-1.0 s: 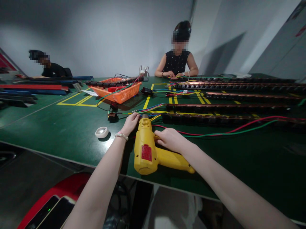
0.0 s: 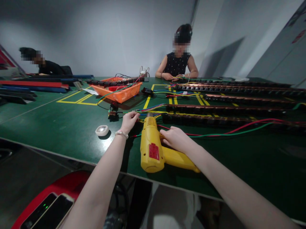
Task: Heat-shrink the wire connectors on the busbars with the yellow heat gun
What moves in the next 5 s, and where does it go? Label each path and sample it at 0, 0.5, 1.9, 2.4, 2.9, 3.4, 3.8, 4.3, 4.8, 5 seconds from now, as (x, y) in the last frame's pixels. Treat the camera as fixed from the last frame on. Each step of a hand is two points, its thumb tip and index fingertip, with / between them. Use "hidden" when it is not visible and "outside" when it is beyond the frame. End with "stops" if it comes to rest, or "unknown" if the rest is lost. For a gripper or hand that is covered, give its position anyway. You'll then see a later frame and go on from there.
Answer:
yellow heat gun: (156, 149) (142, 148) (159, 149) (145, 150) (154, 147) (163, 147) (155, 147) (143, 147) (153, 146) (163, 146)
right hand: (163, 139)/(162, 137) (150, 139)/(150, 135) (165, 139)/(165, 137) (151, 140)/(152, 137) (160, 138)/(161, 137) (168, 138)/(167, 135) (161, 138)/(160, 135) (152, 138)/(152, 135) (160, 138)/(160, 135) (169, 137)/(168, 133)

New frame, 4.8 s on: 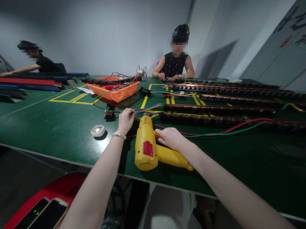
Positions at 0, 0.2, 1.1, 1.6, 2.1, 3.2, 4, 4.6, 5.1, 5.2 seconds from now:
yellow heat gun: (151, 146) (161, 146) (144, 150) (151, 147) (163, 146) (147, 151) (167, 150) (149, 150) (148, 147) (151, 147)
right hand: (157, 138)/(157, 135) (166, 137)/(165, 133) (152, 139)/(151, 136) (159, 138)/(159, 136) (168, 137)/(167, 134) (154, 141)/(153, 139) (172, 140)/(171, 138) (156, 140)/(156, 137) (157, 139)/(157, 137) (160, 139)/(159, 138)

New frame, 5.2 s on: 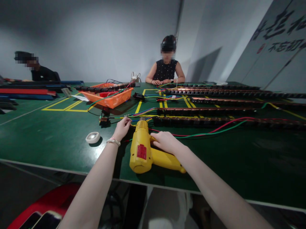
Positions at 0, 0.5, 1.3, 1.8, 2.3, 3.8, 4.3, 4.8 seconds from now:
yellow heat gun: (145, 150) (160, 152) (141, 153) (149, 157) (162, 167) hidden hidden (155, 154)
black and copper busbar with colored wires: (205, 111) (205, 111) (205, 111) (205, 111) (205, 111) (204, 110) (208, 116) (215, 127)
left hand: (131, 121)/(132, 122) (131, 121)/(132, 122) (129, 119)/(131, 120) (130, 119)/(131, 120) (159, 127)/(160, 119) (179, 112)/(175, 108) unknown
right hand: (154, 142)/(153, 140) (166, 143)/(165, 142) (148, 143)/(148, 140) (156, 145)/(155, 142) (171, 165)/(170, 161) unknown

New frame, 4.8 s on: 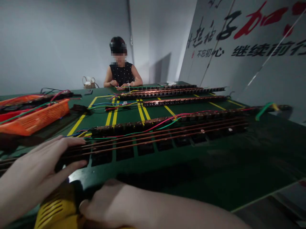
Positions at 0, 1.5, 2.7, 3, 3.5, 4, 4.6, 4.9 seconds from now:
yellow heat gun: (60, 213) (85, 228) (110, 176) (107, 180) (71, 207) outside (75, 200) (98, 178)
black and copper busbar with colored wires: (136, 145) (156, 128) (152, 132) stops
left hand: (86, 163)/(86, 145) (66, 154)/(70, 148) (42, 156)/(43, 168) (41, 155)/(42, 166) (43, 155)/(47, 163) (40, 153)/(48, 159) (43, 156)/(47, 162) (43, 156)/(47, 163)
right hand: outside/(90, 218) (101, 211)/(102, 203) (113, 161)/(110, 159) (112, 162)/(108, 159) (80, 183)/(78, 178) (53, 198)/(52, 190) (83, 179)/(83, 176) (103, 166)/(103, 162)

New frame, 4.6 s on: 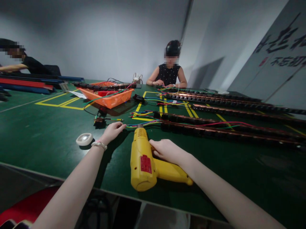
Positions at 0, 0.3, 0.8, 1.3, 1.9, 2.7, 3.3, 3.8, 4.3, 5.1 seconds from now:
yellow heat gun: (147, 162) (161, 155) (164, 154) (139, 168) (130, 174) (166, 160) (143, 168) (123, 172) (122, 171) (159, 157)
right hand: (153, 151)/(151, 148) (166, 147)/(164, 145) (169, 146)/(166, 145) (146, 155)/(144, 152) (140, 159)/(138, 155) (172, 149)/(170, 149) (150, 156)/(148, 154) (133, 159)/(132, 155) (133, 157)/(133, 154) (167, 149)/(165, 147)

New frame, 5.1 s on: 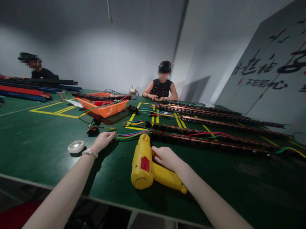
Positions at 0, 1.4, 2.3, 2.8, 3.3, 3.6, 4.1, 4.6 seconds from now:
yellow heat gun: (147, 164) (107, 177) (138, 169) (151, 166) (140, 172) (116, 177) (114, 176) (144, 163)
right hand: (155, 157)/(153, 155) (119, 166)/(120, 163) (146, 161)/(145, 160) (155, 160)/(153, 158) (144, 163)/(143, 161) (125, 166)/(125, 163) (125, 164)/(127, 162) (151, 156)/(151, 156)

